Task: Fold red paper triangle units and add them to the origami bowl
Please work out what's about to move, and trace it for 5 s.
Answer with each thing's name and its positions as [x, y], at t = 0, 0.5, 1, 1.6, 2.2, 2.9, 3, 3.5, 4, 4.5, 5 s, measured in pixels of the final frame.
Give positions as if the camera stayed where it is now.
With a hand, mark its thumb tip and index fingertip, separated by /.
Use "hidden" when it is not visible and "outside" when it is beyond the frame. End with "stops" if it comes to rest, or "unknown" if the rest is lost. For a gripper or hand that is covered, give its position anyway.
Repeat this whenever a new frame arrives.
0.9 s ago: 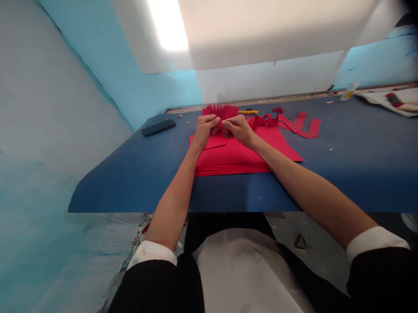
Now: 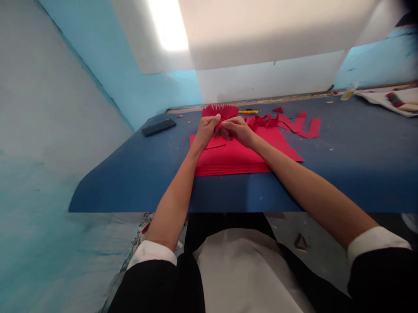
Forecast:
folded red paper triangle unit: [220, 127] [221, 124] [223, 117] [253, 96] [258, 119] hidden hidden hidden hidden hidden hidden
small red paper rectangle: [215, 142] [215, 142] [215, 142] [215, 142] [213, 140] [214, 136] [214, 134] [215, 132] [217, 130] [217, 129] [215, 132]
left hand: [225, 106]/[216, 130] [224, 111]/[215, 129] [218, 103]/[215, 126] [217, 132]/[210, 134] [219, 146]/[219, 133] [215, 133]/[216, 134] [216, 131]/[215, 132] [219, 127]/[215, 129] stops
right hand: [217, 122]/[228, 134] [219, 117]/[227, 132] [224, 114]/[234, 127] [254, 100]/[257, 107] [261, 118]/[262, 121] [236, 122]/[238, 123] [229, 130]/[230, 127] [226, 134]/[231, 136] [222, 131]/[226, 133] [223, 128]/[230, 132] [220, 125]/[229, 130]

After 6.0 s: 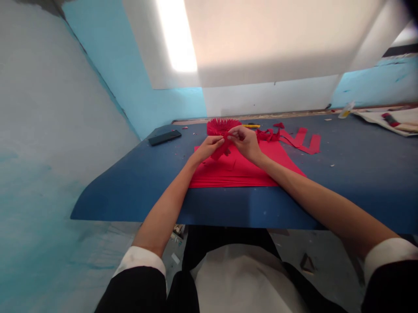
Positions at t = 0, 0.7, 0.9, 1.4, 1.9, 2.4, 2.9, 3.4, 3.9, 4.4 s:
left hand: [229, 139]/[227, 148] [233, 148]/[228, 149] [231, 150]/[229, 148] [234, 143]/[229, 148] [230, 150]/[229, 149] [236, 148]/[233, 152] [236, 147]/[232, 152] [236, 147]/[232, 153] [238, 146]/[231, 150] [238, 150]/[231, 153]
right hand: [227, 137]/[229, 136] [228, 138]/[226, 137] [228, 138]/[225, 136] [225, 136]/[221, 137] [227, 138]/[223, 137] [226, 140]/[225, 142] [226, 140]/[225, 142] [225, 140]/[226, 142] [223, 138]/[232, 139] [224, 139]/[238, 150]

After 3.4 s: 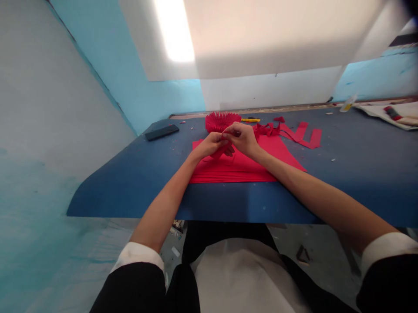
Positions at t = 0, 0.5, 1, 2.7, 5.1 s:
small red paper rectangle: [224, 141] [223, 138] [224, 139] [239, 113] [224, 112]
left hand: [235, 142]/[231, 148] [237, 140]/[230, 145] [237, 144]/[230, 148] [231, 111]/[229, 124] [221, 106]/[219, 112]
right hand: [224, 135]/[224, 137] [222, 132]/[231, 133] [222, 133]/[237, 144] [229, 104]/[238, 120] unknown

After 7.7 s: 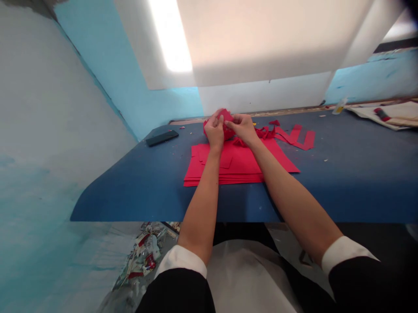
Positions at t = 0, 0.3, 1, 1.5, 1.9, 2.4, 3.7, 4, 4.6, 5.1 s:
right hand: [222, 122]/[227, 124] [221, 121]/[228, 122] [221, 121]/[229, 119] [223, 125]/[227, 127] [221, 124]/[227, 123] [220, 122]/[228, 114] [223, 123]/[230, 127] [220, 119]/[230, 129] [230, 104]/[238, 121] [231, 106]/[235, 123]

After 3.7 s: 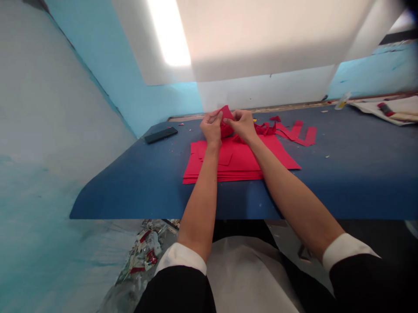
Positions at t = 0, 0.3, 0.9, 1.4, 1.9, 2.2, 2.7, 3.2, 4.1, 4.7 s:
small red paper rectangle: [226, 114] [226, 112] [229, 107] [230, 109] [230, 107] [234, 112] [235, 113] [232, 115] [231, 121] [224, 117]
left hand: [220, 108]/[218, 109] [219, 104]/[220, 113] [222, 105]/[226, 117] [229, 107]/[228, 121] [231, 107]/[226, 123] [233, 110]/[231, 125] [226, 113]/[230, 126] [230, 111]/[230, 123] [232, 119]/[228, 119] [231, 118]/[226, 120]
right hand: [222, 118]/[229, 122] [218, 114]/[229, 125] [229, 99]/[237, 116] [230, 100]/[234, 119] [231, 102]/[232, 119] [234, 115]/[236, 124] [233, 112]/[233, 124] [235, 109]/[234, 124] unknown

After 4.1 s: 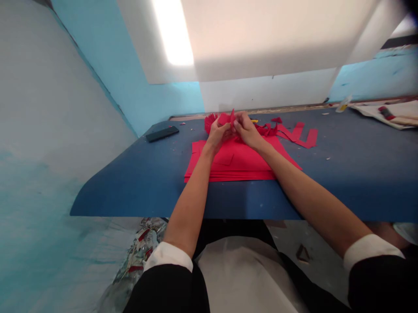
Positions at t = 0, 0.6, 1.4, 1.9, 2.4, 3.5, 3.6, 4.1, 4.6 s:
small red paper rectangle: [233, 121] [226, 117] [231, 115] [231, 116] [231, 115] [228, 114] [228, 112] [232, 116] [242, 121]
left hand: [234, 119]/[231, 119] [233, 118]/[228, 120] [236, 119]/[232, 120] [237, 119]/[230, 118] [236, 120]/[230, 119] [230, 113]/[218, 112] [230, 113]/[220, 114] [230, 117]/[228, 118] [239, 125]/[236, 129]

